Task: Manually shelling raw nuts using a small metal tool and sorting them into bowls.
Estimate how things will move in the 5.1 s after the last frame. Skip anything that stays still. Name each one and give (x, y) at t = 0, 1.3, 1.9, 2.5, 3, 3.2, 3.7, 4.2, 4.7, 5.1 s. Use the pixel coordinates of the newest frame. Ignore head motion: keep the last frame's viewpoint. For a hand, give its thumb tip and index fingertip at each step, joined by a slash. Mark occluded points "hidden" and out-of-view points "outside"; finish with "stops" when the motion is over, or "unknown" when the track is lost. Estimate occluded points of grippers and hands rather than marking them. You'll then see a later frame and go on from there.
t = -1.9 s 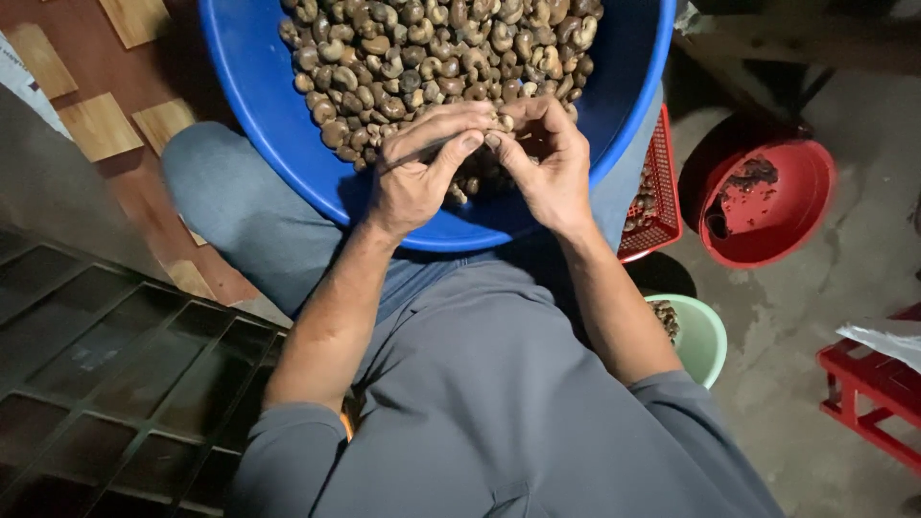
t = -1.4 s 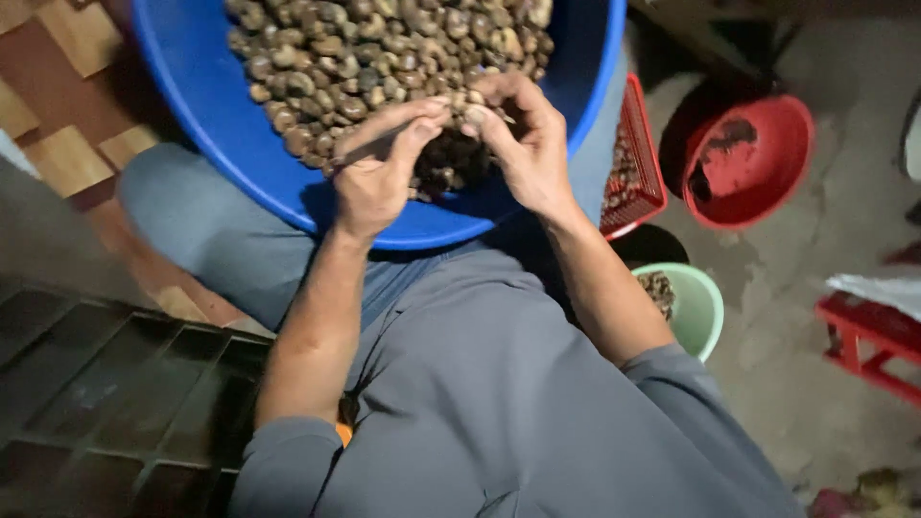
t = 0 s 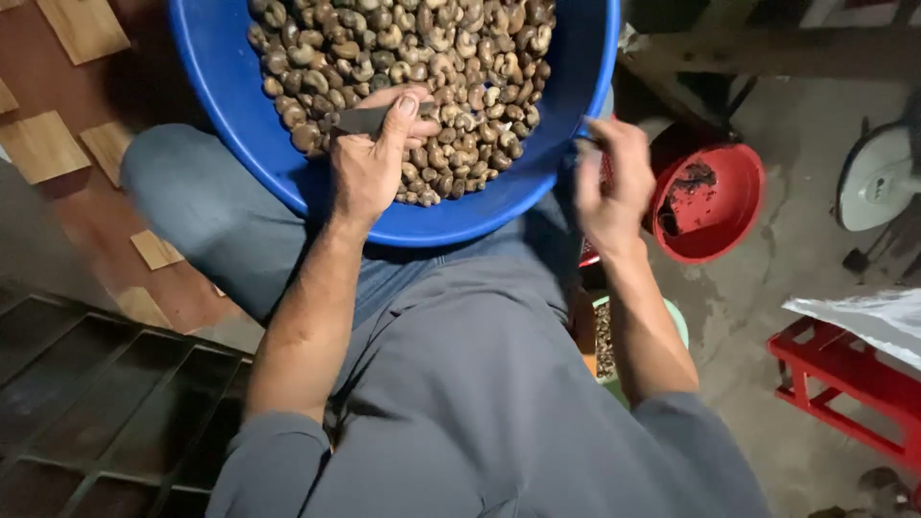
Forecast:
small flat metal knife: (371, 121) (392, 138) (406, 149) (398, 145) (397, 139) (387, 136) (394, 138) (399, 134) (392, 134) (388, 135)
raw cashew nut: hidden (450, 121) (460, 115) (458, 116) (460, 114) (458, 108) (463, 116) (466, 110) (466, 110) (459, 116)
left hand: (409, 106)/(420, 89) (439, 122)/(444, 109) (457, 129)/(463, 116) (445, 118)/(453, 107) (450, 115)/(456, 108) (445, 109)/(451, 101) (450, 115)/(455, 103) (455, 120)/(460, 107) (446, 122)/(449, 113) (447, 116)/(452, 104)
right hand: (587, 153)/(589, 120) (455, 129)/(460, 106) (456, 131)/(464, 108) (462, 132)/(467, 111) (461, 131)/(468, 109) (465, 125)/(471, 106) (478, 113)/(479, 98) (475, 111)/(473, 91) (468, 122)/(479, 100) (457, 129)/(466, 99)

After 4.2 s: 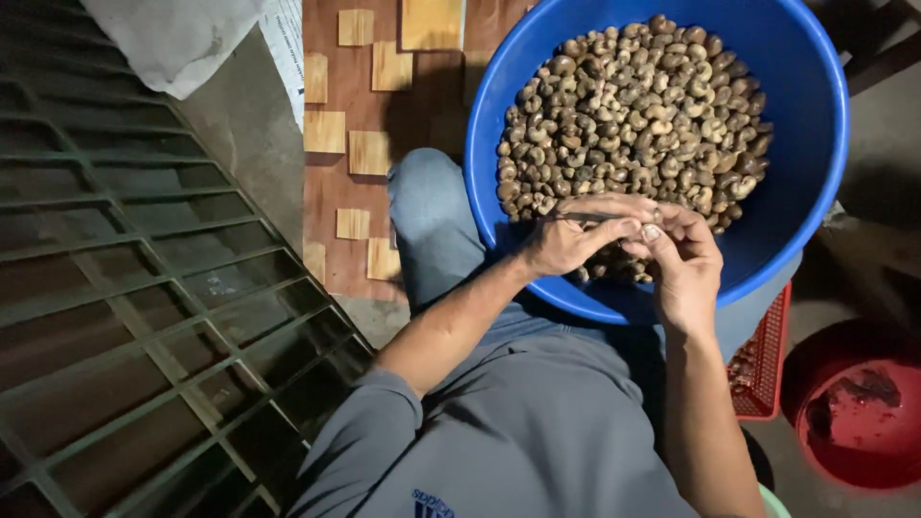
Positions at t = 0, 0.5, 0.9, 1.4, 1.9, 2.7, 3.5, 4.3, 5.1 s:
raw cashew nut: (649, 220) (647, 220) (641, 223) (643, 224) (638, 221) (646, 221) (645, 226) (645, 228) (754, 310)
left hand: (639, 224)/(648, 216) (628, 223)/(634, 217) (634, 219)/(642, 211) (633, 224)/(641, 218) (623, 215)/(637, 206) (628, 214)/(639, 208) (631, 223)/(641, 219) (633, 229)/(643, 221) (617, 205)/(628, 198)
right hand: (653, 224)/(658, 209) (643, 230)/(659, 217) (632, 232)/(649, 212) (632, 231)/(652, 219) (629, 231)/(637, 225) (646, 232)/(650, 219) (635, 235)/(657, 223) (635, 238)/(666, 220) (763, 310)/(787, 305)

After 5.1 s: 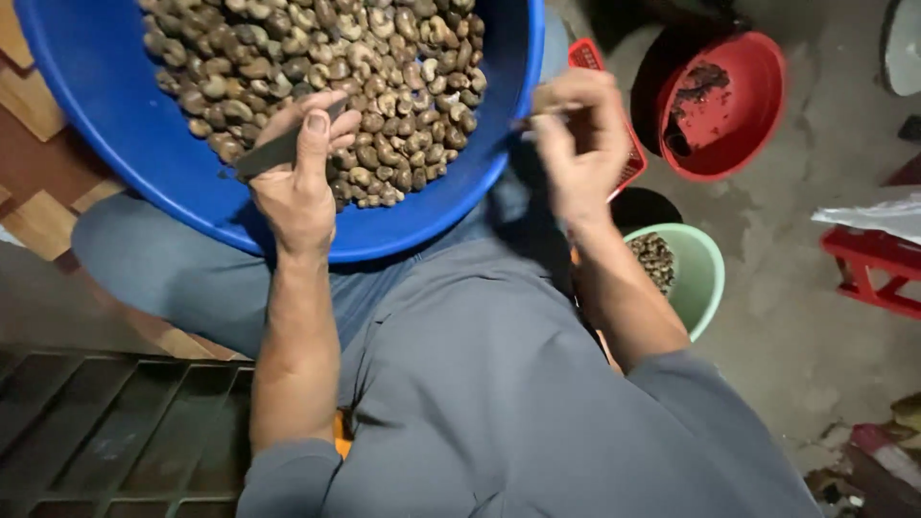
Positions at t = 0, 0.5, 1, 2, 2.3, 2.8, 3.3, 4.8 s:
small flat metal knife: (281, 145) (267, 142) (263, 136) (269, 149) (278, 152) (291, 164) stops
left hand: (316, 119)/(327, 97) (301, 118)/(300, 88) (299, 118)/(295, 86) (317, 122)/(322, 100) (326, 125)/(334, 107) (341, 123)/(347, 107) (338, 127)/(342, 105) (353, 135)/(356, 113)
right hand: (539, 118)/(551, 100) (632, 255)/(631, 255) (572, 113)/(573, 81) (364, 104)/(348, 72) (370, 116)/(357, 86) (362, 114)/(348, 78) (387, 111)/(375, 86) (397, 124)/(368, 75)

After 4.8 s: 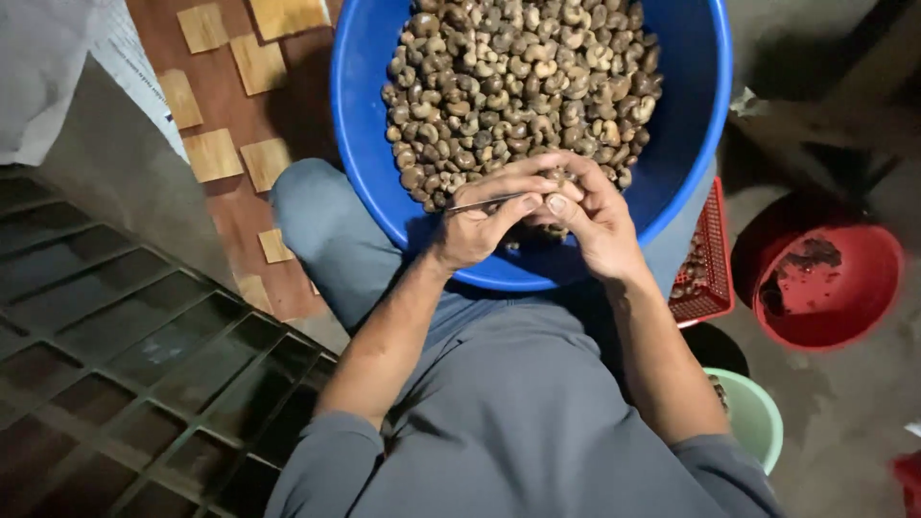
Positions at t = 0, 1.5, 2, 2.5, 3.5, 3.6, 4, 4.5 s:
left hand: (541, 197)/(553, 183) (529, 188)/(542, 175) (530, 189)/(544, 178) (530, 181)/(541, 170) (539, 195)/(548, 188) stops
right hand: (560, 199)/(554, 155) (563, 189)/(560, 151) (563, 193)/(562, 156) (549, 198)/(555, 160) (539, 195)/(554, 164) stops

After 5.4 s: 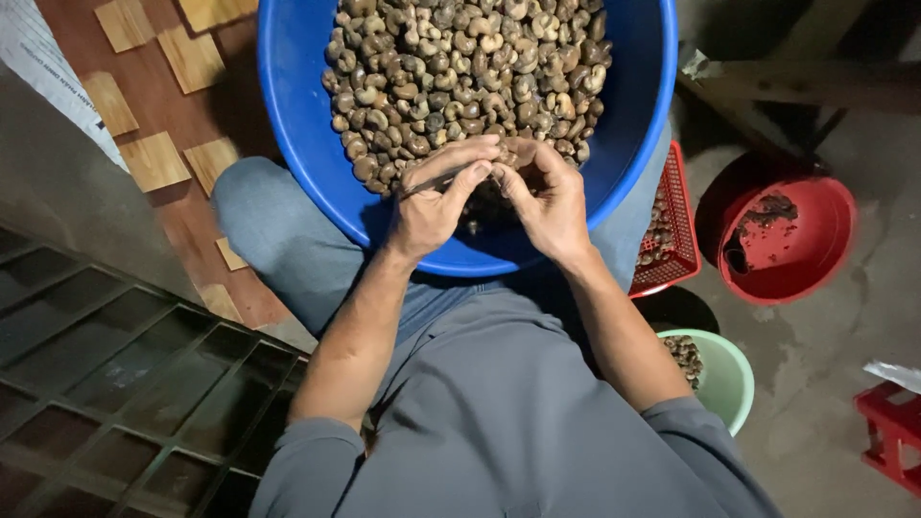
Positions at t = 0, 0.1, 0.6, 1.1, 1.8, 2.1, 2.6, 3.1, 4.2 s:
small flat metal knife: (436, 181) (439, 182) (439, 183) (432, 179) (433, 179) (428, 172) (430, 164) (427, 163) (420, 154)
left hand: (489, 163)/(497, 153) (492, 165)/(500, 155) (487, 161)/(498, 152) (486, 162)/(496, 151) (488, 163)/(497, 153) (480, 156)/(488, 148) (470, 154)/(476, 135) (468, 153)/(475, 134) (455, 144)/(465, 129)
right hand: (496, 167)/(506, 157) (498, 167)/(509, 163) (501, 170)/(509, 165) (512, 164)/(509, 149) (503, 166)/(506, 144) (514, 169)/(515, 150) (677, 242)/(675, 239) (661, 340)/(681, 336) (518, 134)/(528, 115)

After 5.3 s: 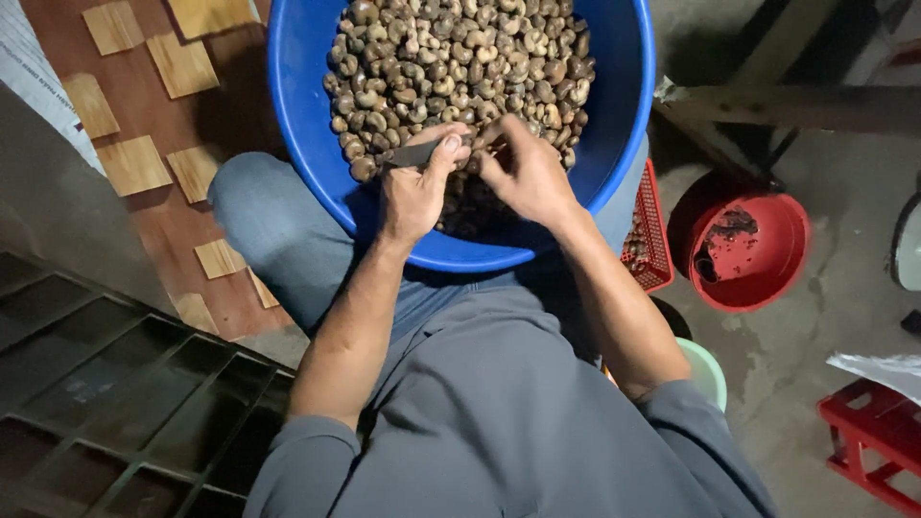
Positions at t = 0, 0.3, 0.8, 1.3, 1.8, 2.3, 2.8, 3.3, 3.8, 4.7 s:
small flat metal knife: (416, 154) (424, 165) (431, 172) (430, 172) (433, 172) (431, 172) (431, 175) (429, 172) (439, 182) (439, 184)
raw cashew nut: (481, 151) (487, 155) (495, 159) (497, 150) (498, 154) (503, 151) stops
left hand: (454, 138)/(462, 128) (475, 150)/(483, 140) (476, 152)/(491, 143) (475, 155)/(486, 144) (480, 158)/(491, 145) (484, 157)/(493, 146) (486, 161)/(495, 148) (477, 158)/(488, 145) (490, 163)/(498, 144) (489, 166)/(500, 149)
right hand: (481, 161)/(488, 142) (492, 162)/(493, 146) (497, 165)/(498, 148) (511, 155)/(499, 150) (504, 160)/(497, 147) (513, 156)/(515, 143) (515, 156)/(514, 147) (516, 159)/(512, 145) (518, 157)/(510, 137) (523, 155)/(504, 141)

